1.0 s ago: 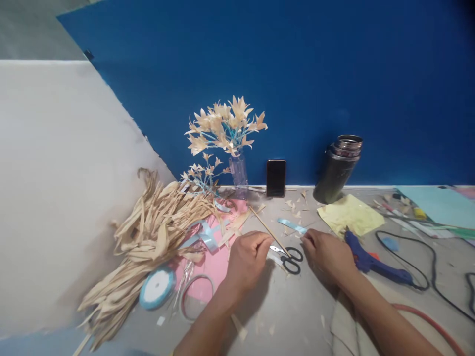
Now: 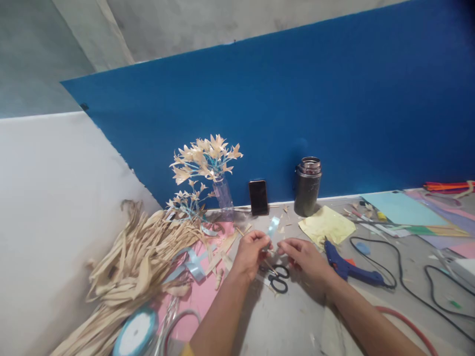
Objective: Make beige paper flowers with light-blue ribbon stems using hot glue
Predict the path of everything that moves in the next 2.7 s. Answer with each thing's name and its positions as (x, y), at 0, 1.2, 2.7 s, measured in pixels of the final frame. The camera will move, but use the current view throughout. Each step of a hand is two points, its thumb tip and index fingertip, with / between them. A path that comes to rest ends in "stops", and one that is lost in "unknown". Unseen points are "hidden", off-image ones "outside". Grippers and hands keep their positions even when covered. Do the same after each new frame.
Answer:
light-blue ribbon strip: (273, 229) (279, 255) (277, 265)
left hand: (271, 236)/(266, 239) (287, 263)/(284, 250) (280, 251)/(277, 259)
right hand: (280, 244)/(280, 254) (285, 246)/(281, 247) (331, 221)/(327, 224)

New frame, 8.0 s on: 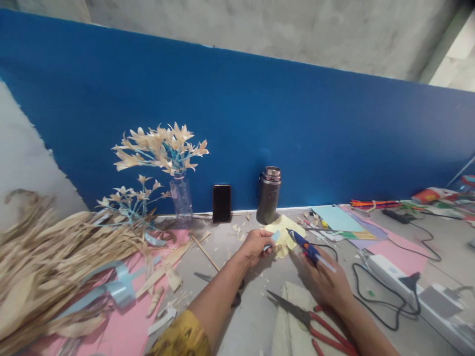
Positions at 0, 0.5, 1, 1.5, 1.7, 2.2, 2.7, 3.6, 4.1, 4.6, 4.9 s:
light-blue ribbon strip: (272, 240) (272, 234) (263, 230) (263, 229) (263, 230) (267, 228) (272, 230) (248, 260) stops
blue hot glue gun: (307, 248) (305, 249) (301, 267) (310, 278) stops
single beige paper flower on a thin stem: hidden hidden hidden hidden hidden hidden (316, 185) (248, 225) (241, 231) stops
left hand: (277, 244)/(277, 239) (278, 236)/(274, 229) (268, 228)/(266, 229) (267, 227)/(264, 229) (268, 227)/(264, 229) (273, 226)/(268, 227) (276, 226)/(270, 228) (249, 253)/(249, 253) (249, 253)/(247, 253) (249, 252)/(243, 249) (240, 247)/(242, 248)
right hand: (303, 257)/(298, 257) (304, 255)/(304, 257) (307, 272)/(296, 259) (325, 232)/(322, 232) (324, 231)/(321, 234) (317, 230)/(320, 234) (311, 209)/(308, 213) (256, 257)/(257, 263) (254, 261)/(253, 266) stops

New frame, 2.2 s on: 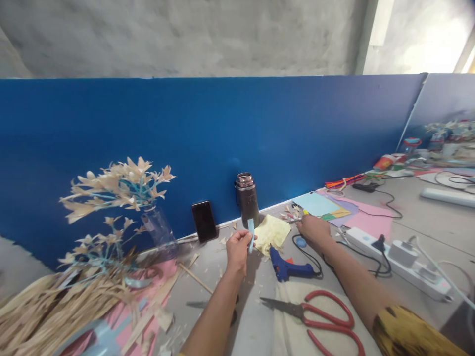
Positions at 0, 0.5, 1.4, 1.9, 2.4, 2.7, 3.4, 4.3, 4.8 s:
light-blue ribbon strip: (251, 235) (254, 237) (232, 276) (232, 277) (232, 277) (233, 280) (233, 285) (236, 281) (235, 279)
single beige paper flower on a thin stem: hidden (282, 184) (226, 240) (222, 248) (222, 250) (221, 250) (217, 257) (220, 254) (219, 253)
left hand: (255, 232)/(252, 234) (256, 233)/(252, 235) (232, 269)/(233, 268) (232, 269)/(231, 269) (231, 268)/(227, 266) (221, 266)/(226, 266) (221, 264)/(222, 268) (220, 262)/(222, 268) (224, 265)/(226, 275)
right hand: (300, 222)/(304, 225) (282, 208)/(282, 211) (237, 271)/(242, 276) (238, 275)/(240, 280) (237, 277)/(240, 281) (236, 279)/(239, 283) (236, 285)/(237, 291) stops

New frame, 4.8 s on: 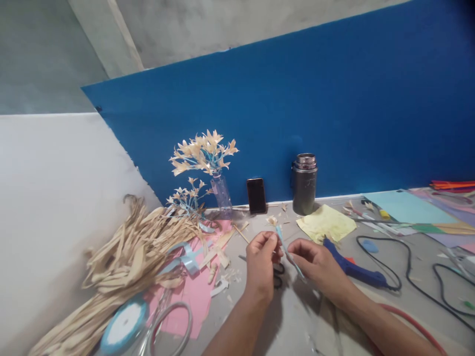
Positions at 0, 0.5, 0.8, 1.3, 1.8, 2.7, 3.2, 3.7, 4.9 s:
light-blue ribbon strip: (286, 249) (288, 254) (295, 265) (281, 255) (299, 227) (298, 226) (297, 229) (297, 229) (315, 218)
blue hot glue gun: (349, 267) (349, 267) (349, 267) (340, 262) (387, 240) (339, 225) (342, 225) (339, 226) (367, 267)
single beige paper flower on a thin stem: (273, 222) (274, 226) (279, 227) (279, 225) (300, 210) (301, 207) (301, 208) (301, 207) (299, 196)
left hand: (278, 234)/(278, 243) (280, 241)/(277, 244) (290, 242)/(284, 249) (288, 235)/(284, 243) (308, 218)/(304, 223) (300, 222)/(301, 224) (302, 220)/(300, 223) (301, 220)/(299, 222) (313, 210)/(304, 213)
right hand: (286, 255)/(289, 261) (291, 243)/(290, 257) (297, 240)/(298, 250) (355, 271)/(347, 261) (364, 243)/(359, 244) (341, 235)/(336, 248) (342, 232)/(341, 251) (341, 233)/(346, 256) (325, 238)/(322, 244)

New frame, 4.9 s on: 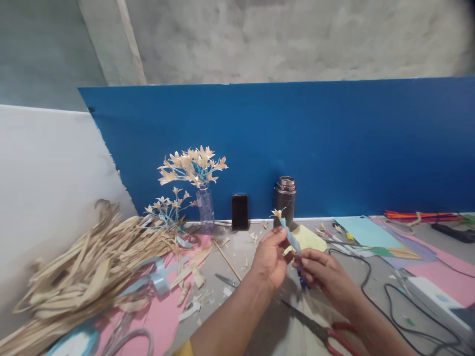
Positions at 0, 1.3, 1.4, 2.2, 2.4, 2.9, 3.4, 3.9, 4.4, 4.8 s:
light-blue ribbon strip: (291, 237) (309, 270) (308, 272) (317, 259) (320, 269) (319, 260) (312, 260) (309, 258) (306, 246) (313, 249)
single beige paper flower on a thin stem: (278, 216) (314, 240) (316, 240) (319, 246) (323, 239) (326, 241) (328, 241) (324, 242) (317, 235) (323, 233)
left hand: (289, 230)/(282, 232) (316, 256)/(307, 254) (318, 261)/(307, 257) (316, 264)/(316, 270) (320, 257)/(323, 270) (321, 265)/(312, 269) (315, 264)/(316, 269) (308, 261)/(312, 268) (311, 251)/(304, 258) (319, 266)/(310, 260)
right hand: (298, 257)/(296, 263) (315, 246)/(313, 252) (315, 249)/(313, 254) (313, 251)/(319, 260) (321, 248)/(325, 256) (320, 249)/(324, 256) (325, 248)/(326, 254) (319, 246)/(323, 256) (321, 246)/(314, 242) (320, 245)/(330, 262)

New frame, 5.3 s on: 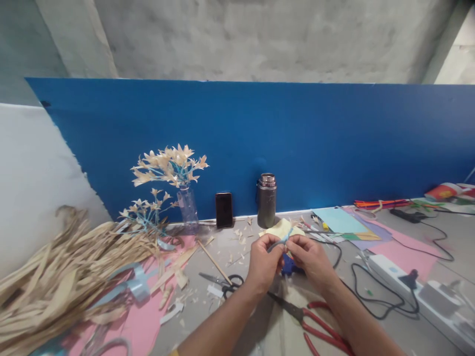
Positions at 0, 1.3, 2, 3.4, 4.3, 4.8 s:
light-blue ribbon strip: (284, 240) (262, 235) (263, 233) (265, 235) (263, 231) (282, 239)
blue hot glue gun: (289, 265) (285, 262) (276, 244) (283, 244) (289, 250) (293, 270)
single beige paper flower on a thin stem: (292, 226) (270, 224) (271, 223) (272, 224) (268, 221) (292, 231)
left hand: (287, 243)/(282, 246) (265, 235)/(259, 237) (265, 234)/(261, 236) (269, 235)/(262, 238) (266, 234)/(260, 236) (283, 245)/(277, 243)
right hand: (287, 240)/(288, 249) (306, 271)/(294, 262) (284, 254)/(281, 255) (287, 252)/(289, 262) (291, 256)/(293, 257) (294, 238)/(293, 243)

